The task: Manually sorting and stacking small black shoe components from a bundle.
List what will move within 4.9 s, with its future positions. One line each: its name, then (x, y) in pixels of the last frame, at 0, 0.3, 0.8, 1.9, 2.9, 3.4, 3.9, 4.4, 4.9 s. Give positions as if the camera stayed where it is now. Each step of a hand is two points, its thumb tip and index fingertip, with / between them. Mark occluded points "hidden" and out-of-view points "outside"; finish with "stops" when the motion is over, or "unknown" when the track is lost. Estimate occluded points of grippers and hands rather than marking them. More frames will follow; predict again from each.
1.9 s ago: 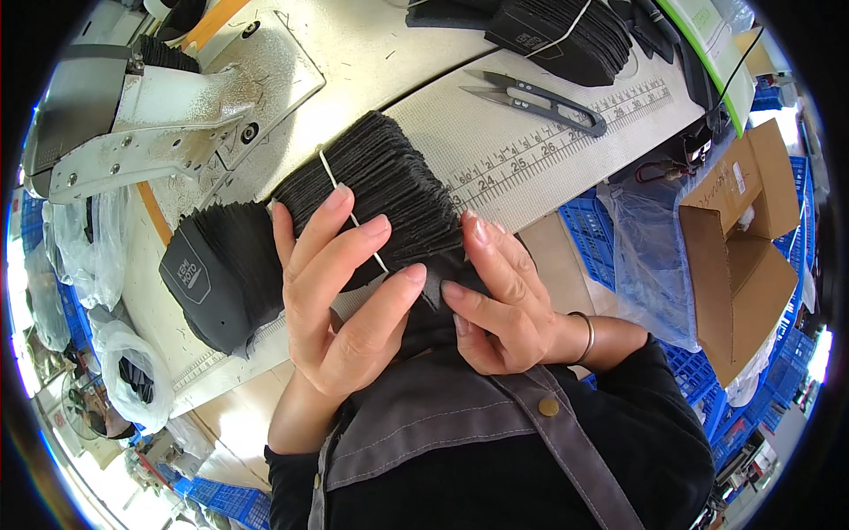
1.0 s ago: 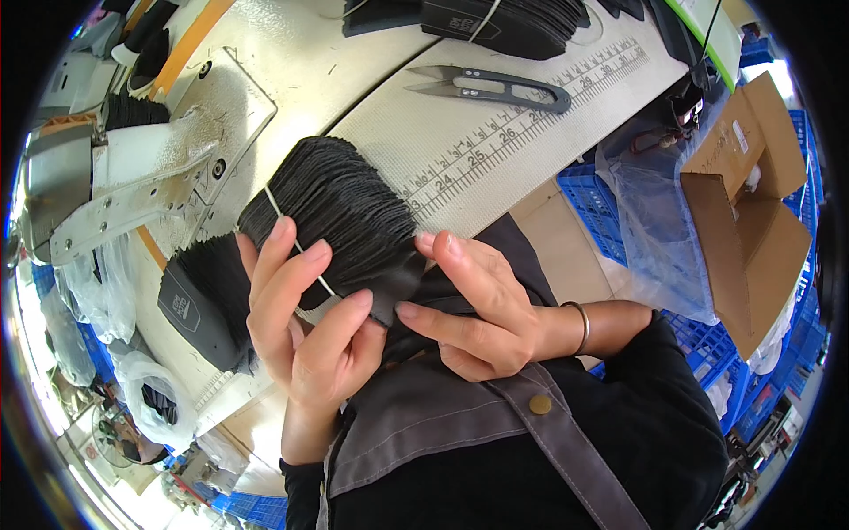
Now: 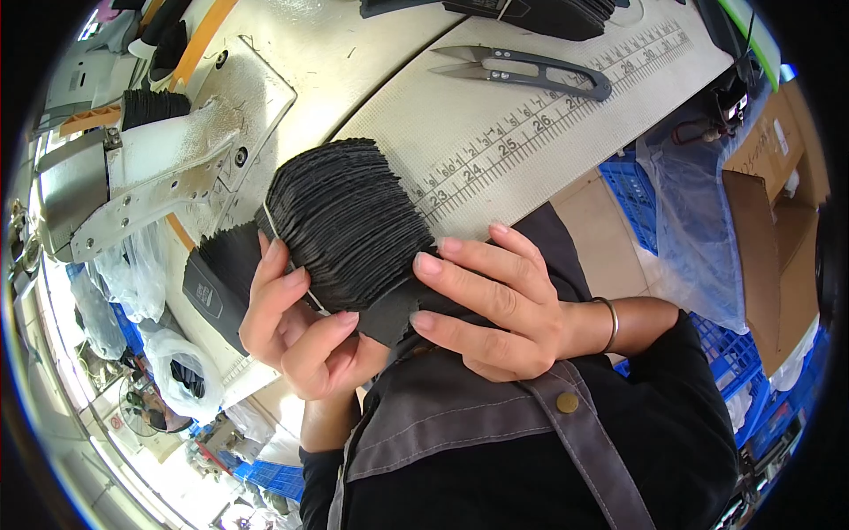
rubber-banded bundle of black shoe pieces: (345, 233) (349, 230) (360, 224) (363, 218) (373, 204) stops
left hand: (388, 304)/(343, 312) (389, 292)/(350, 310) (403, 285)/(405, 294) (401, 302)/(416, 303) (403, 260)/(398, 239) (413, 257)/(401, 232) (393, 261)/(401, 235) (402, 251)/(418, 232) (403, 244)/(404, 241)
right hand: (453, 329)/(427, 310) (466, 318)/(431, 303) (476, 306)/(443, 283) (475, 308)/(450, 276) (495, 268)/(478, 227) (497, 278)/(474, 261) (495, 284)/(474, 269) (491, 275)/(464, 210) (482, 276)/(462, 239)

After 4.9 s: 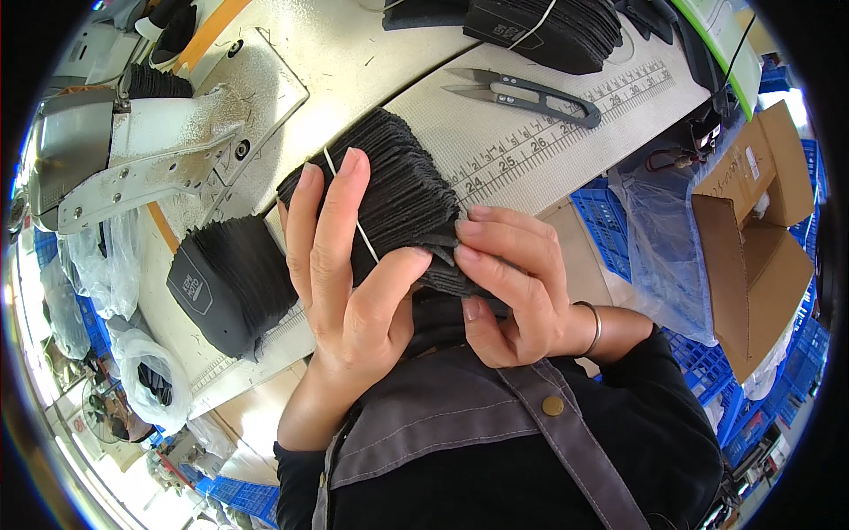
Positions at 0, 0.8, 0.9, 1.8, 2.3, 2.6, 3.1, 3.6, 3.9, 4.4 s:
left hand: (405, 248)/(411, 243) (407, 246)/(428, 226) (404, 246)/(425, 226) (408, 251)/(406, 247) (411, 254)/(405, 248) (407, 252)/(402, 252) (401, 246)/(395, 252) (401, 243)/(391, 253) (397, 246)/(388, 254) (401, 244)/(405, 225)
right hand: (473, 284)/(465, 243) (466, 291)/(452, 252) (466, 291)/(452, 251) (477, 287)/(463, 210) (475, 285)/(468, 228) (476, 283)/(469, 232) (475, 281)/(468, 236) (463, 283)/(463, 244) stops

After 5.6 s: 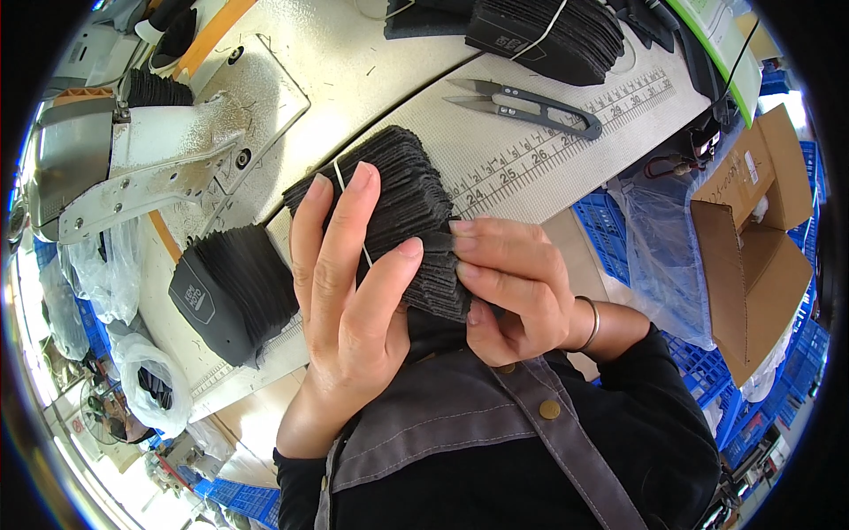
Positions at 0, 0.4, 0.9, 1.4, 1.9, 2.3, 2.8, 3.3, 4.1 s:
left hand: (393, 256)/(408, 235) (392, 258)/(407, 242) (403, 263)/(410, 252) unknown
right hand: (475, 285)/(467, 259) (479, 284)/(472, 257) (471, 294)/(455, 218) (467, 297)/(454, 238) (465, 293)/(451, 239) (470, 304)/(447, 246) (464, 295)/(449, 241) (458, 300)/(445, 249) (467, 306)/(444, 253)

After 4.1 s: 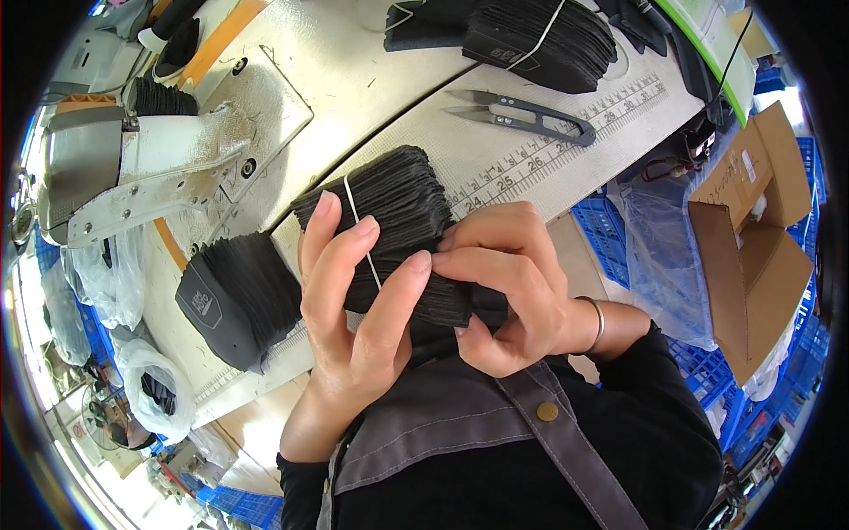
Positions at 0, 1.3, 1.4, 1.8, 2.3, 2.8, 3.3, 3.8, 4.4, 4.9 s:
right hand: (468, 310)/(445, 258) (458, 317)/(449, 242) (459, 317)/(451, 244) (459, 316)/(451, 244) (459, 320)/(456, 238) (444, 324)/(449, 253) (443, 318)/(447, 246) (442, 319)/(449, 250) (450, 329)/(439, 252) (449, 325)/(438, 246)

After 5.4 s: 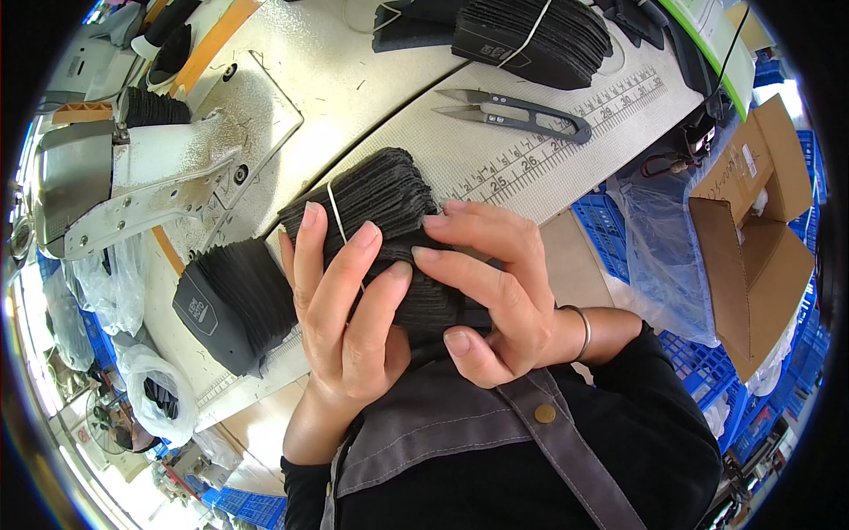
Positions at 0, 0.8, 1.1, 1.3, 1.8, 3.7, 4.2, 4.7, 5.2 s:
left hand: (371, 292)/(394, 267) (378, 287)/(395, 270) (380, 287)/(396, 271) (379, 286)/(395, 270) (391, 286)/(398, 275) (382, 282)/(394, 253) (367, 286)/(393, 245) (357, 289)/(385, 239) (362, 286)/(383, 238)
right hand: (450, 335)/(431, 249) (450, 342)/(431, 253) (449, 341)/(429, 254) (442, 331)/(431, 257) (448, 341)/(431, 252) (463, 290)/(447, 223) (463, 285)/(437, 229) (463, 280)/(438, 241) (461, 285)/(428, 232)

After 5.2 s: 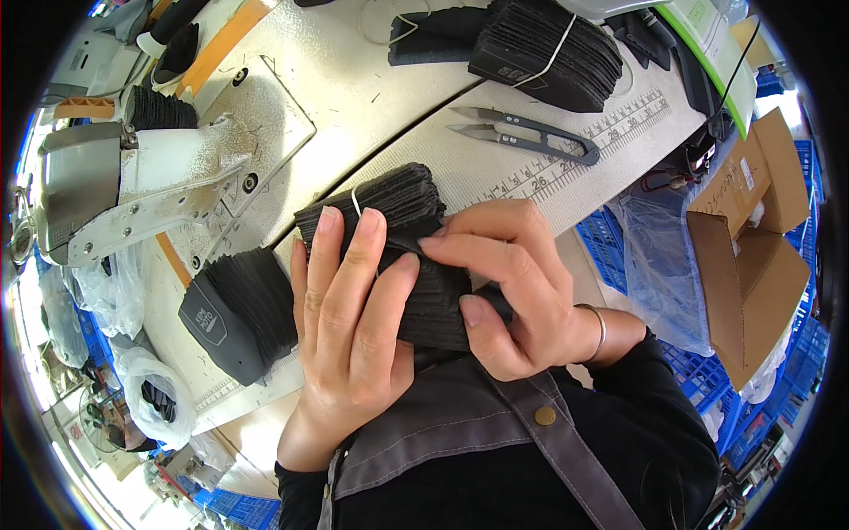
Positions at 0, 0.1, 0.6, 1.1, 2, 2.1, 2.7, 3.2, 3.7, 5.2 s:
left hand: (374, 299)/(399, 254) (374, 299)/(401, 257) (384, 294)/(401, 257) stops

